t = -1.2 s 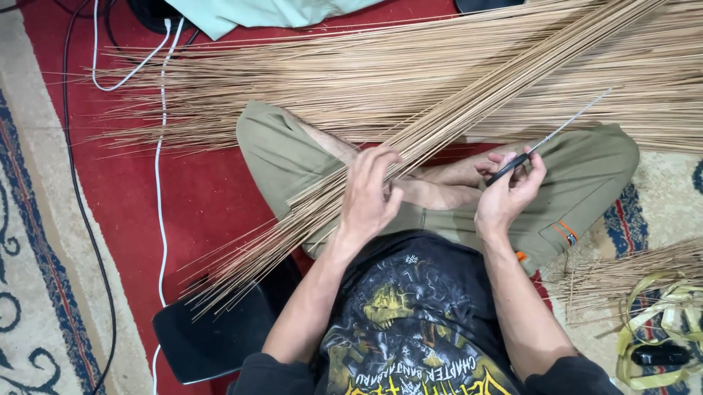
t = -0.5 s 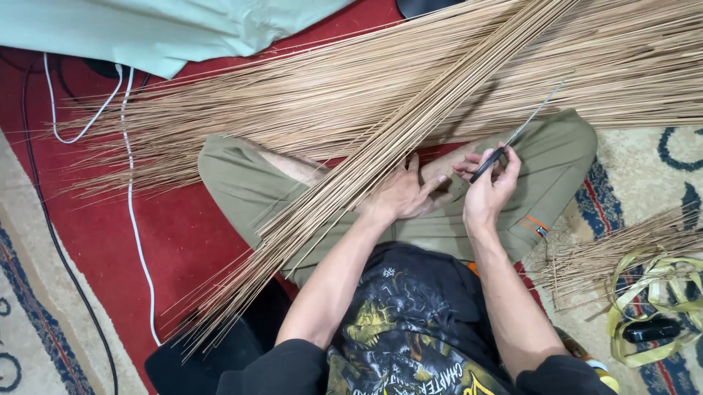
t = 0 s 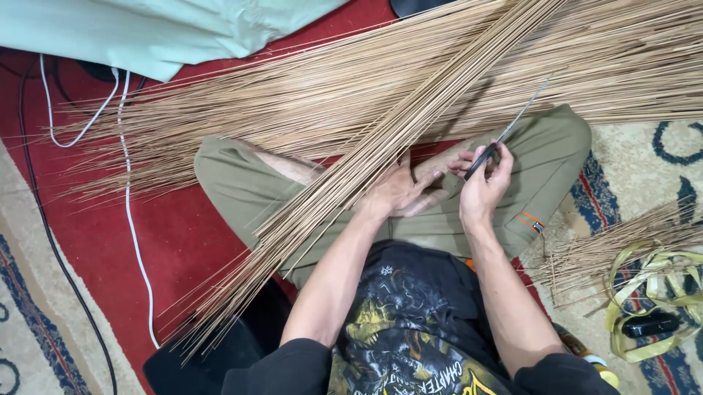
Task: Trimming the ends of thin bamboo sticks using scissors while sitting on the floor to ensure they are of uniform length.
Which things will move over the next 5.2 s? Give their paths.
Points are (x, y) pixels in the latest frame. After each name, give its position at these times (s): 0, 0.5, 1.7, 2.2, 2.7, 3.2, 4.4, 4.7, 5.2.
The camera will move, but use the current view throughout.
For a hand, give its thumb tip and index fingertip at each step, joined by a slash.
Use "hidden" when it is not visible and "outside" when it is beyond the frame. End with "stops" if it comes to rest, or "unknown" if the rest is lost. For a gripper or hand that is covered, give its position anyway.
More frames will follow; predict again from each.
black-handled scissors: (498, 140) (495, 142) (303, 249) (283, 285) (279, 286) (278, 280) stops
narrow bundle of thin bamboo sticks: (390, 137) (386, 139) (361, 163) stops
left hand: (439, 175)/(408, 153) (441, 181)/(413, 156) (244, 246)/(241, 235) (254, 245)/(257, 239) (252, 247)/(256, 244) (249, 248)/(254, 246) (249, 253)/(255, 249) (248, 260)/(248, 253) (255, 246)/(261, 242)
right hand: (485, 148)/(495, 142) (481, 149)/(492, 143) (304, 268)/(298, 249) (290, 303)/(290, 297) (282, 303)/(289, 299) (274, 295)/(283, 290) (277, 292)/(285, 285) stops

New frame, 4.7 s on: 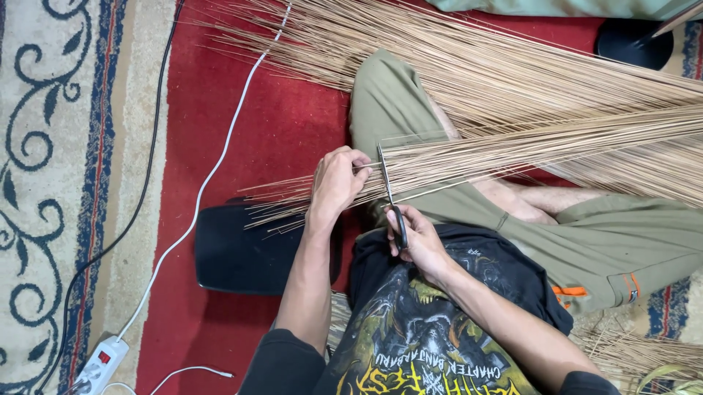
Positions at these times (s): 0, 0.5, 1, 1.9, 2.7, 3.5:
black-handled scissors: (391, 201) (391, 202) (391, 198) (391, 199) (456, 174) (535, 182)
short thin bamboo stick: (368, 166) hidden hidden (377, 169) (427, 184) (485, 192)
left hand: (368, 172)/(371, 166) (378, 164)/(381, 164) (379, 164)/(382, 166) (373, 166)/(378, 166) (421, 197)/(432, 181) (477, 190)/(483, 186)
right hand: (389, 211)/(385, 212) (388, 211)/(384, 212) (387, 207)/(384, 207) (383, 212)/(385, 207) (424, 197)/(442, 173) (498, 197)/(520, 178)

